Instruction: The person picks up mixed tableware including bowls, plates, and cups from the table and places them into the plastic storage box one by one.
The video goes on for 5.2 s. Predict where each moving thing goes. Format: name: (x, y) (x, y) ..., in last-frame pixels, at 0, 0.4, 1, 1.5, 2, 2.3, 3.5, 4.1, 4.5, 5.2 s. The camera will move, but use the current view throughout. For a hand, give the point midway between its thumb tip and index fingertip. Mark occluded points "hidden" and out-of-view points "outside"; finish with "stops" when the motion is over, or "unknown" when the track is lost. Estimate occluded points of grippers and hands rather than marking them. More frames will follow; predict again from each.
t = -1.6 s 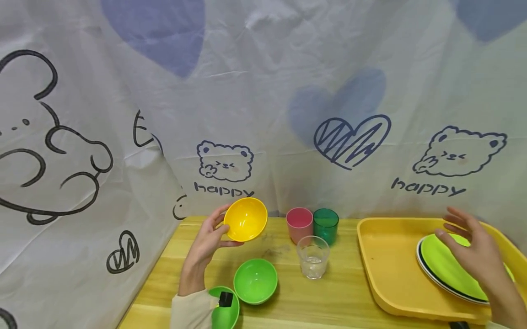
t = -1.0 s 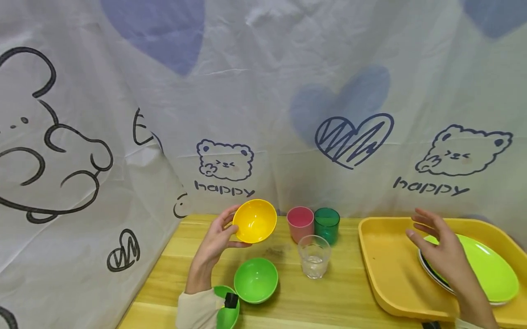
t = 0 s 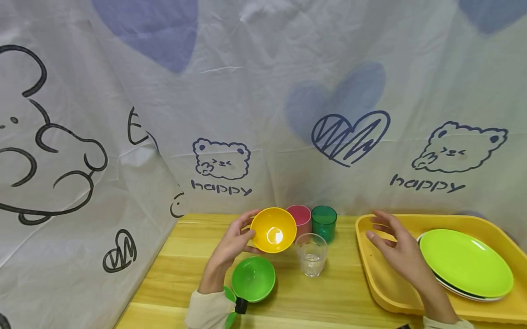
yellow bowl: (273, 230) (280, 234) (289, 241) (299, 248) (309, 254) (318, 256) (390, 235) (387, 239) (387, 241) (381, 239)
green bowl: (231, 308) (231, 308) (231, 308) (231, 308) (231, 308) (231, 308) (231, 308) (231, 308) (209, 312) (203, 267)
left hand: (258, 219) (265, 221) (275, 225) (283, 230) (293, 235) (299, 236) (231, 255) (222, 279) (217, 282) (197, 250)
right hand: (363, 218) (353, 221) (338, 226) (328, 232) (320, 238) (327, 237) (397, 221) (397, 228) (398, 227) (402, 218)

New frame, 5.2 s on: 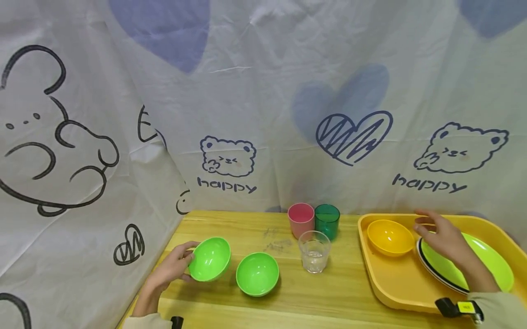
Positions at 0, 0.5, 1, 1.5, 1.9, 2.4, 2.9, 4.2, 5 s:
green bowl: (210, 260) (219, 225) (226, 218) (231, 217) (238, 218) (246, 220) (252, 222) (272, 230) (285, 233)
left hand: (202, 246) (208, 219) (215, 213) (218, 215) (225, 216) (233, 217) (239, 218) (257, 223) (269, 228)
right hand: (403, 216) (397, 211) (392, 209) (383, 214) (376, 215) (372, 215) (362, 215) (337, 220) (321, 228)

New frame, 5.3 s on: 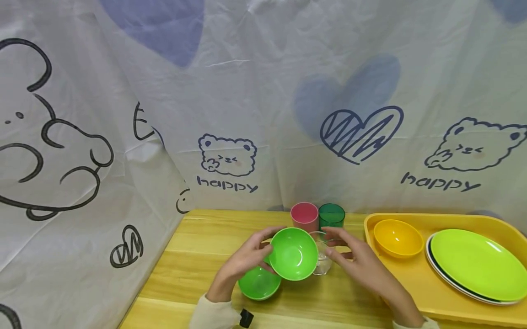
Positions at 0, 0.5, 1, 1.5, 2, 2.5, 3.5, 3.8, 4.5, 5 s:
green bowl: (294, 254) (301, 261) (307, 263) (337, 245) (395, 221) (399, 226) (402, 234) stops
green bowl: (259, 282) (259, 282) (259, 282) (259, 282) (259, 282) (259, 282) (265, 272) (260, 258) (247, 232) (241, 223)
left hand: (278, 234) (286, 238) (290, 238) (274, 236) (262, 251) (256, 255) (258, 250) (252, 238) (233, 219) (226, 214)
right hand: (317, 235) (308, 241) (312, 241) (344, 225) (401, 214) (407, 217) (408, 220) (409, 220) (411, 211) (397, 207)

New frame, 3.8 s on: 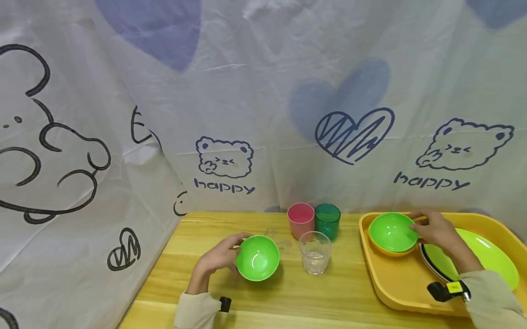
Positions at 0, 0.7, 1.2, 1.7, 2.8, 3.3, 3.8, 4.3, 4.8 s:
green bowl: (258, 258) (244, 232) (238, 224) (239, 224) (247, 226) (253, 228) (259, 230) (267, 235) (274, 239)
left hand: (249, 239) (231, 220) (224, 215) (225, 215) (232, 216) (238, 217) (245, 218) (252, 221) (258, 223)
right hand: (402, 219) (404, 210) (390, 206) (385, 207) (356, 210) (347, 212) (336, 216) (324, 221) (315, 225)

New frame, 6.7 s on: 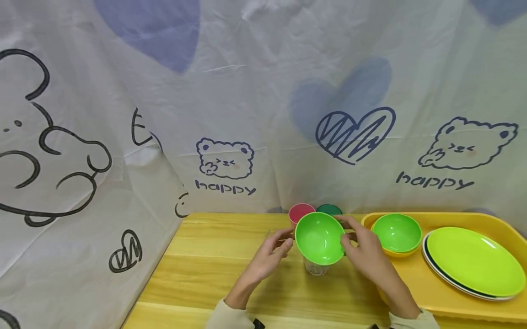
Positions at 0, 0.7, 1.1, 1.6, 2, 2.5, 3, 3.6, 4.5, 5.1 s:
green bowl: (320, 239) (379, 227) (391, 227) (395, 230) stops
clear plastic cup: (316, 269) (316, 269) (316, 269) (316, 269) (316, 258) (312, 250) (287, 225) (271, 219) (274, 226) (283, 229)
left hand: (290, 231) (310, 244) (311, 242) (310, 243) (310, 244) (305, 236) (283, 214) (267, 213) (266, 218) (276, 223)
right hand: (333, 223) (387, 212) (398, 213) (403, 215) (410, 218) (401, 211) (391, 204) (377, 204) (344, 209) (327, 217)

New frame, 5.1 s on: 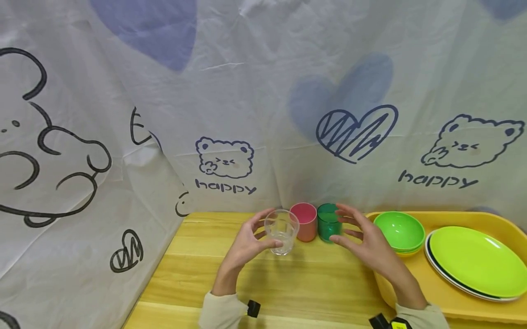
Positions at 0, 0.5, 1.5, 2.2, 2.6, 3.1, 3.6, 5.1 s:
clear plastic cup: (282, 232) (292, 237) (307, 243) (328, 250) (370, 251) (414, 259) (416, 271) (415, 277)
pink cup: (306, 221) (306, 221) (306, 221) (306, 221) (306, 221) (306, 221) (305, 225) (291, 218)
left hand: (276, 222) (286, 227) (299, 232) (314, 237) (295, 218) (297, 213) (297, 213) (282, 208)
right hand: (328, 217) (322, 222) (312, 231) (326, 240) (364, 237) (405, 253) (407, 260) (399, 220)

